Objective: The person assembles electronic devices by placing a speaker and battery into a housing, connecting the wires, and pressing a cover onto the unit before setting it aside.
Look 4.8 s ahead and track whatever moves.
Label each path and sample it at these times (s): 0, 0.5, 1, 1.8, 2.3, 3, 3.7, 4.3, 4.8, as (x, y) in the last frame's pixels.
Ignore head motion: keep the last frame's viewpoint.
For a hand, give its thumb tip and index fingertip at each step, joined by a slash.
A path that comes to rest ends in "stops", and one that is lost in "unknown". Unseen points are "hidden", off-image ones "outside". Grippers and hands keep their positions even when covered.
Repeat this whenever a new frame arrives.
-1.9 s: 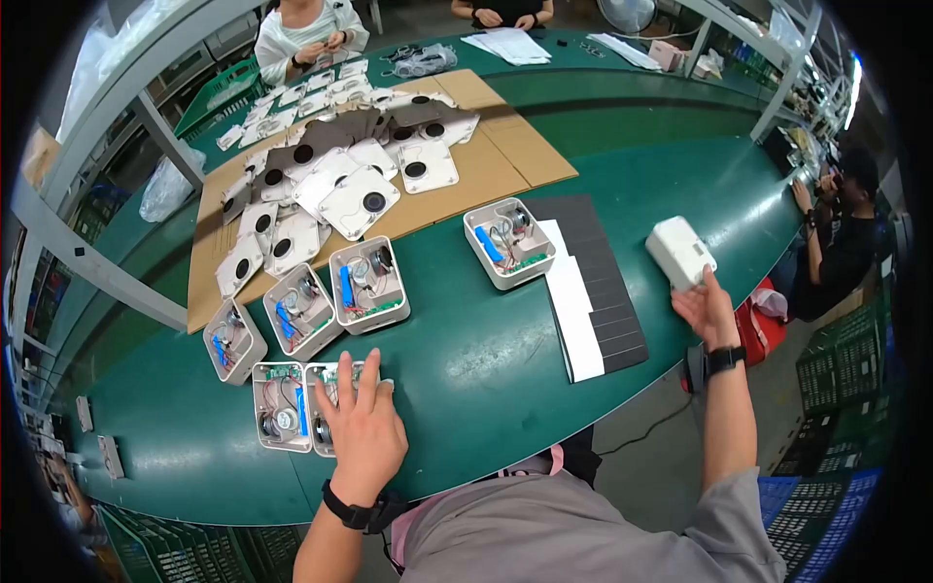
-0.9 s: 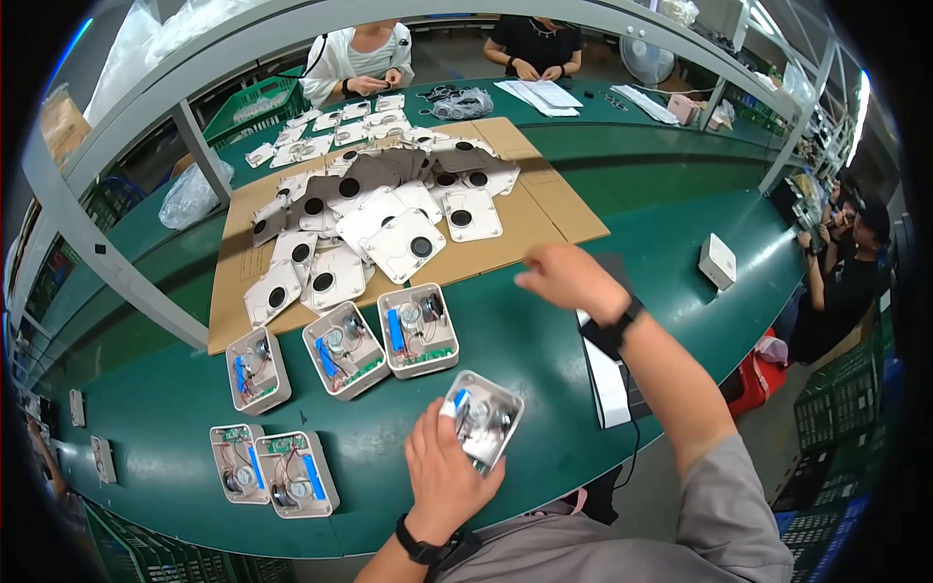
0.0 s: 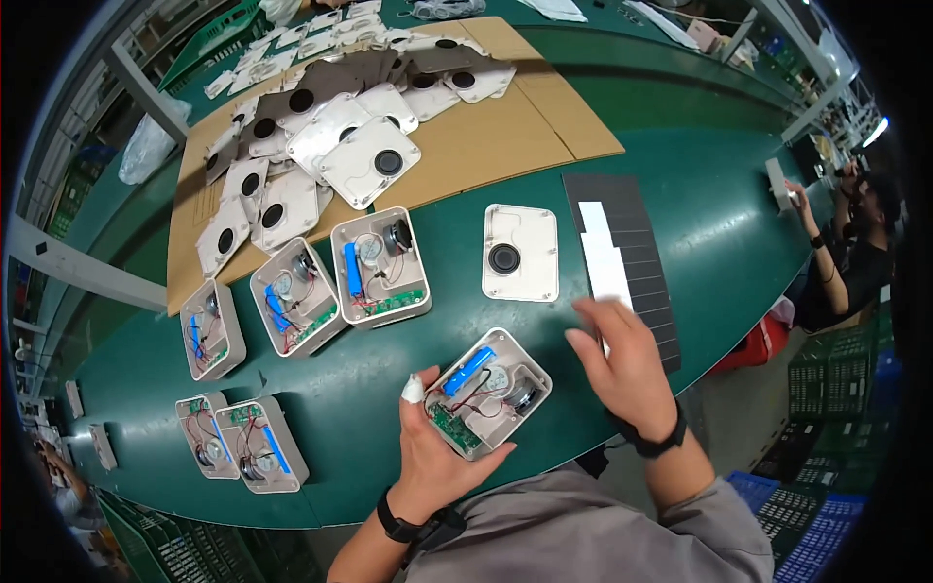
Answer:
white housing with electronics: (487, 392) (466, 392) (466, 403) (479, 398) (482, 399) stops
left hand: (510, 447)/(423, 373) (511, 506)/(481, 462) (499, 452)/(436, 384) (474, 419)/(442, 361) (478, 420)/(453, 370) (472, 419)/(481, 410) stops
right hand: (577, 338)/(576, 300) (497, 334)/(477, 329) (496, 414)/(490, 388) (502, 429)/(497, 414) (511, 415)/(503, 397) (540, 437)/(535, 417) (522, 423)/(520, 409) (510, 409)/(515, 396) (503, 395)/(487, 363)

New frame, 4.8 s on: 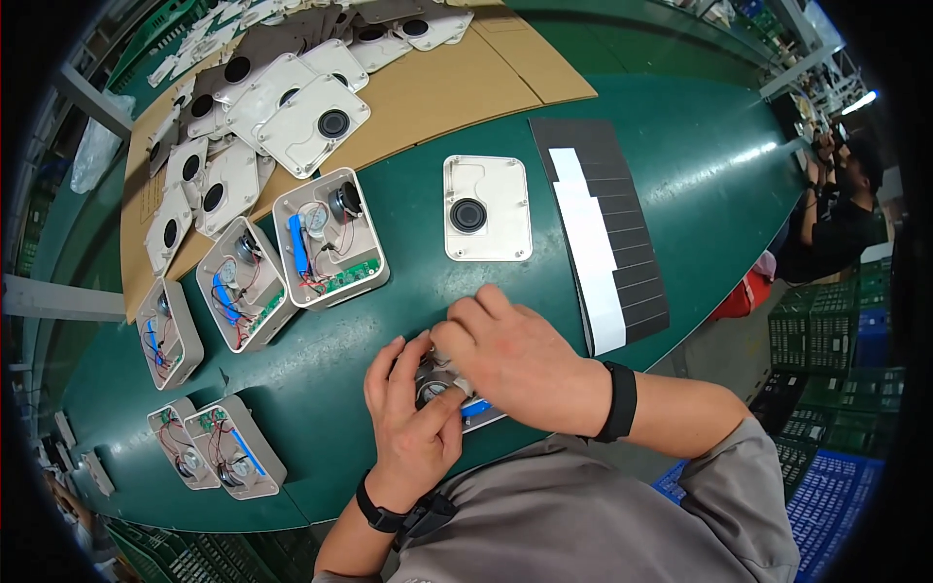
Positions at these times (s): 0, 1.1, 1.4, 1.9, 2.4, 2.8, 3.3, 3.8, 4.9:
white housing with electronics: (459, 379) (472, 385) (472, 385) (467, 375) (467, 372) (479, 386) (475, 393) (545, 355) (706, 113)
white cover with black diaphragm: (487, 208) (584, 260) (510, 397) (480, 404) (478, 401) (494, 398) (484, 404) (545, 349) (711, 108)
white housing with electronics: (331, 238) (331, 238) (331, 238) (331, 238) (331, 238) (331, 238) (331, 238) (331, 238) (392, 316)
left hand: (444, 400)/(455, 389) (405, 442)/(363, 396) (426, 456)/(417, 438) (424, 439)/(419, 443) (424, 423)/(419, 434) (483, 425)/(465, 397) (497, 464)/(492, 427) (537, 437)/(516, 370) (417, 379)/(328, 291)
right hand: (478, 370)/(456, 337) (648, 251)/(629, 242) (595, 352)/(577, 338) (542, 379)/(530, 356) (533, 366)/(529, 340) (520, 355)/(519, 331) (505, 397)/(529, 378) (589, 337)/(583, 335) (355, 158)/(351, 159)

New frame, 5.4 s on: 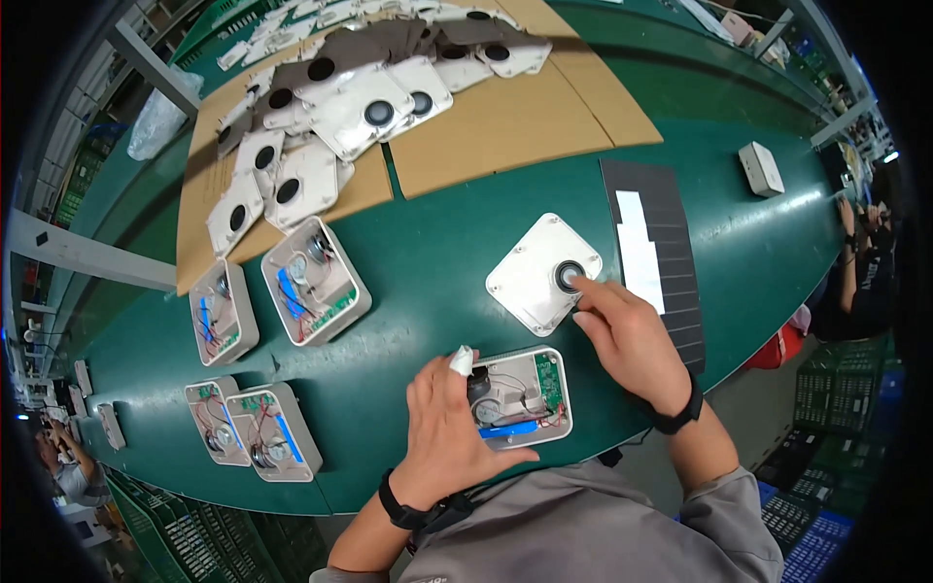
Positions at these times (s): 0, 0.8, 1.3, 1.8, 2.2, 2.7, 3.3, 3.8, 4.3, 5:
white housing with electronics: (510, 396) (508, 421) (507, 423) (512, 421) (517, 420) stops
left hand: (526, 455)/(467, 353) (479, 397)/(464, 374) (480, 394)/(472, 378) (484, 414)/(466, 372) (509, 430)/(483, 375) (505, 429)/(496, 390) (504, 434)/(512, 430) (503, 433)/(513, 428) (505, 434)/(513, 427) (504, 427)/(500, 399)
right hand: (584, 324)/(575, 304) (508, 389)/(505, 378) (506, 393)/(505, 375) (518, 448)/(523, 431) (537, 450)/(533, 435) (540, 436)/(539, 417) (567, 447)/(570, 430) (549, 443)/(550, 428) (549, 448)/(544, 428) (565, 379)/(553, 365)

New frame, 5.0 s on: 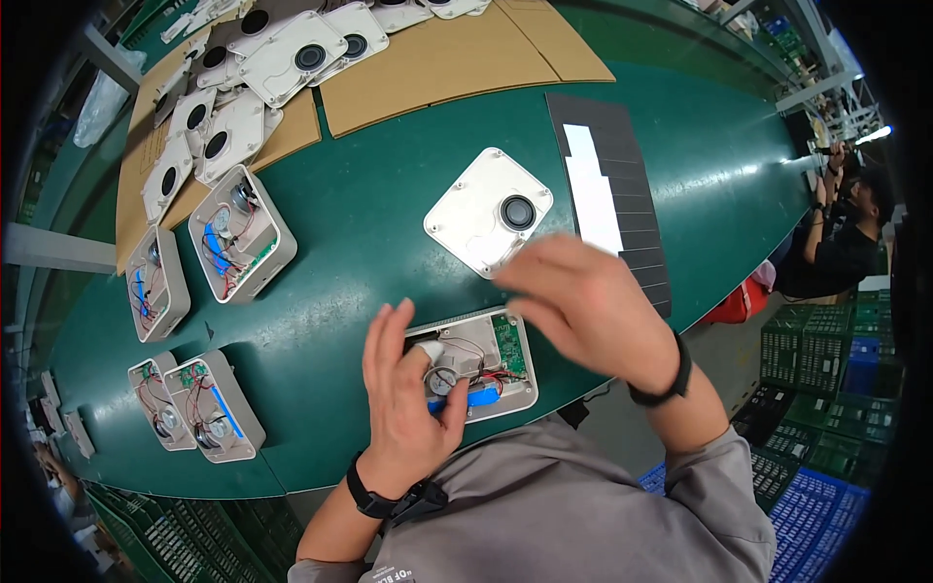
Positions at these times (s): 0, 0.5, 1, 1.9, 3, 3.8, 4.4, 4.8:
white housing with electronics: (471, 367) (462, 367) (462, 367) (458, 356) (456, 377) (743, 131) stops
white cover with black diaphragm: (488, 211) (637, 297) (500, 420) (468, 392) (463, 391) (750, 129) stops
white housing with electronics: (242, 233) (242, 233) (242, 233) (242, 233) (242, 233) (268, 229) (310, 202) (371, 289)
white cover with black diaphragm: (230, 136) (230, 136) (230, 136) (230, 136) (230, 136) (230, 136) (223, 142) (360, 91)
left hand: (454, 379)/(443, 346) (430, 405)/(341, 338) (429, 467)/(421, 455) (404, 398)/(405, 412) (484, 445)/(462, 393) (320, 303)/(227, 264) (341, 256)/(249, 185) (387, 340)/(297, 253)
right hand: (515, 319)/(500, 304) (662, 328)/(659, 304) (573, 402)/(538, 389) (522, 353)/(512, 323) (483, 380)/(513, 355) (680, 135)/(658, 148) (249, 152)/(243, 143) (439, 127)/(410, 101)

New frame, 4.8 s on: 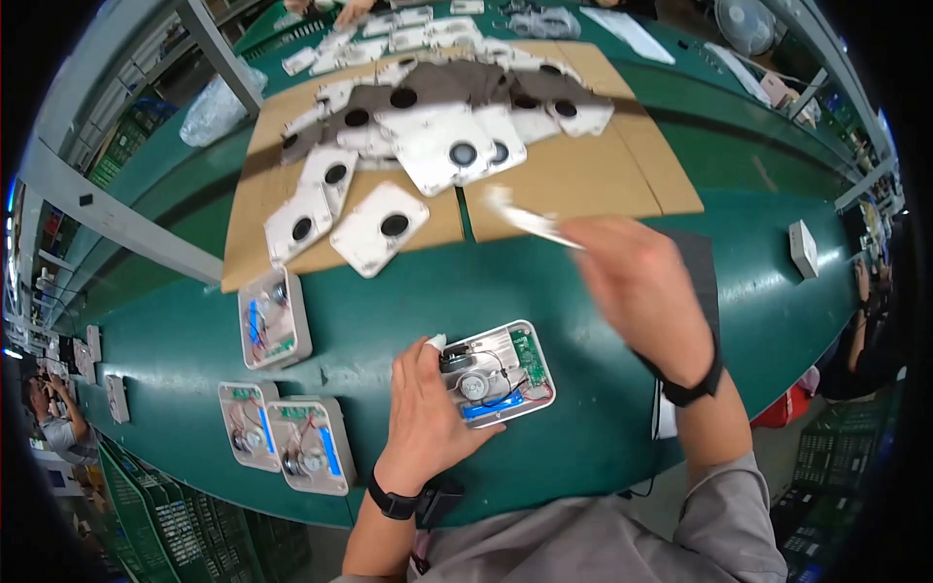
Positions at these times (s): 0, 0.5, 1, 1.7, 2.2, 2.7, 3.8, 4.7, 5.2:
white housing with electronics: (493, 375) (541, 440) (545, 442) stops
white cover with black diaphragm: (534, 223) (610, 341) stops
left hand: (490, 415)/(439, 333) (537, 477)/(513, 395) (524, 471)/(512, 397) (528, 450)/(521, 403) (526, 451)/(519, 402) (526, 451)/(526, 407) (529, 448)/(528, 407) (530, 448)/(533, 422) (534, 447)/(534, 418)
right hand: (583, 262)/(565, 236) (582, 443)/(595, 418) (532, 473)/(539, 460) (551, 473)/(551, 459) (554, 471)/(555, 463) (562, 469)/(564, 459) (564, 453)/(568, 435) (600, 482)/(600, 468) (571, 455)/(571, 446)

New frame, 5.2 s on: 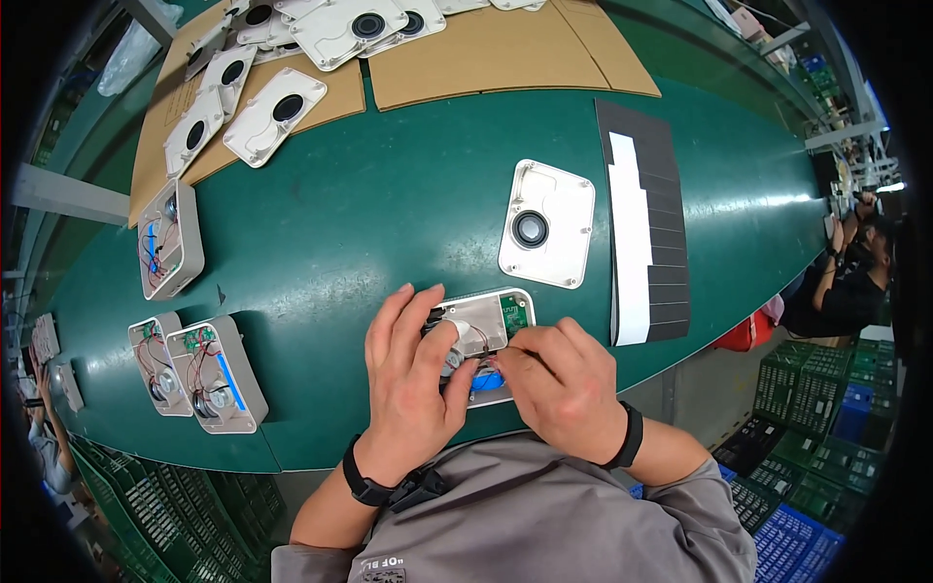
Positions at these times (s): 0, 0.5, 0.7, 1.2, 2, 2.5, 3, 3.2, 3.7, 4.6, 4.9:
white housing with electronics: (478, 350) (478, 350) (478, 349) (474, 349) (479, 345) (466, 353) (466, 353) (466, 353) (467, 344) (456, 362) (451, 363)
white cover with black diaphragm: (547, 224) (547, 224) (547, 224) (547, 224) (547, 220) (650, 337) (487, 404) (481, 385) (470, 371) (465, 371) (458, 370)
left hand: (462, 361)/(454, 322) (464, 361)/(453, 322) (464, 362)/(453, 322) (466, 364)/(453, 321) (458, 358)/(450, 308) (451, 409)/(374, 312) (423, 431)/(419, 436) (411, 407)/(413, 422) (404, 375)/(401, 403) (485, 436)/(469, 370) (476, 426)/(470, 372)
right hand: (508, 369)/(506, 357) (513, 378)/(501, 359) (505, 366)/(504, 355) (503, 344)/(507, 333) (514, 237)/(525, 226) (665, 295)/(654, 302) (561, 379)/(540, 360) (538, 345)/(531, 324) (521, 333)/(520, 312) (502, 355)/(520, 339) (484, 355)/(523, 350)

